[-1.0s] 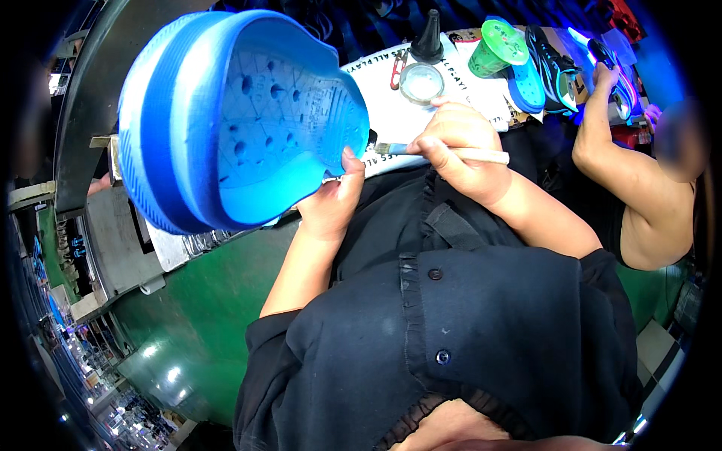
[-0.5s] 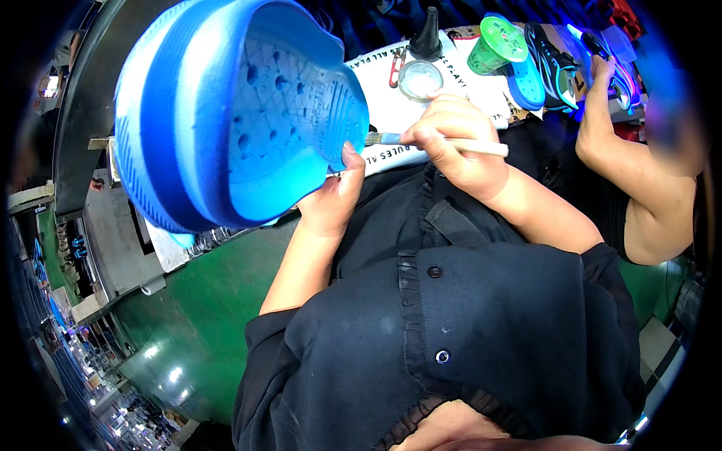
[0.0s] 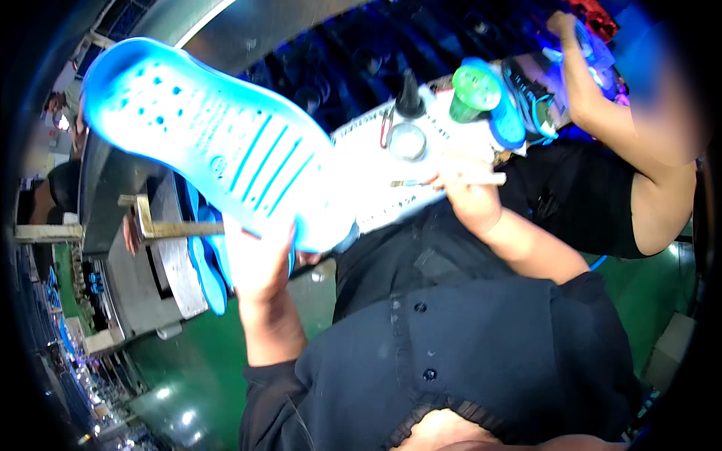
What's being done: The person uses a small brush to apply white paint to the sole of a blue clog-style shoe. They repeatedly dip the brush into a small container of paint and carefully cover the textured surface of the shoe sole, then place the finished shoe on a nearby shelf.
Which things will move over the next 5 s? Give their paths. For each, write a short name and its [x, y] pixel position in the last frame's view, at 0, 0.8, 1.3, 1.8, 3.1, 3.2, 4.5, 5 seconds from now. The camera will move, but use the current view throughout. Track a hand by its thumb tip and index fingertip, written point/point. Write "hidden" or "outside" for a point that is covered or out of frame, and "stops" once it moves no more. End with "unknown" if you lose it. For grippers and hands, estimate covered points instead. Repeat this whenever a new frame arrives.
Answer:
small paint brush: [449, 180] [452, 177] [458, 141] [429, 133] [405, 200] [404, 201] [404, 210] [403, 212]
stack of blue shoe soles: [226, 147] outside hidden hidden hidden hidden hidden hidden
stack of blue shoe soles: hidden [285, 247] [279, 220] [295, 229] [251, 157] [251, 158] [254, 170] [258, 171]
left hand: [290, 213]/[262, 168] [283, 183]/[262, 162] [283, 250]/[274, 246] [297, 261]/[293, 254] [330, 213]/[318, 200] [330, 213]/[318, 200] [337, 215]/[326, 210] [338, 217]/[328, 213]
right hand: [438, 168]/[434, 182] [439, 166]/[434, 180] [448, 128]/[443, 140] [414, 130]/[420, 133] [386, 195]/[388, 201] [388, 194]/[390, 201] [382, 206]/[394, 207] [382, 209]/[392, 208]

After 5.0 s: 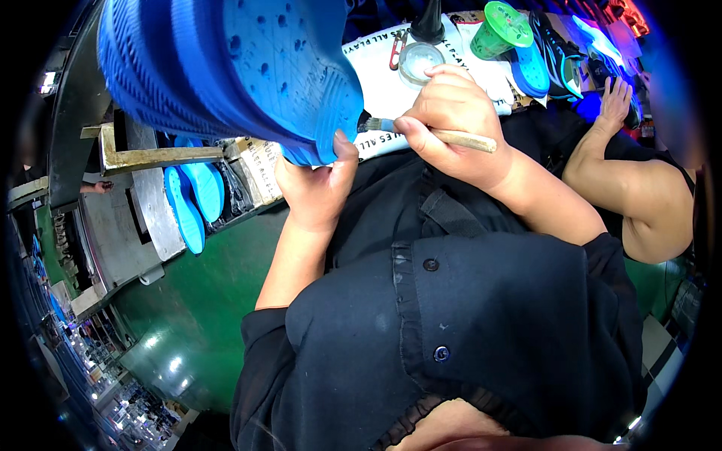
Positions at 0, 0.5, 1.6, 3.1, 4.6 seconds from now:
small paint brush: [429, 133] [478, 107] [446, 100] [451, 96] [431, 131]
stack of blue shoe soles: [243, 77] [226, 39] hidden hidden hidden
stack of blue shoe soles: [203, 183] [203, 183] [203, 183] [271, 169] [194, 103]
left hand: [343, 134]/[330, 127] [274, 130]/[237, 65] [215, 222]/[226, 226] [301, 173]/[290, 173] [327, 147]/[297, 130]
right hand: [403, 126]/[414, 127] [469, 89]/[461, 104] [436, 84]/[427, 102] [449, 73]/[443, 93] [405, 124]/[413, 132]

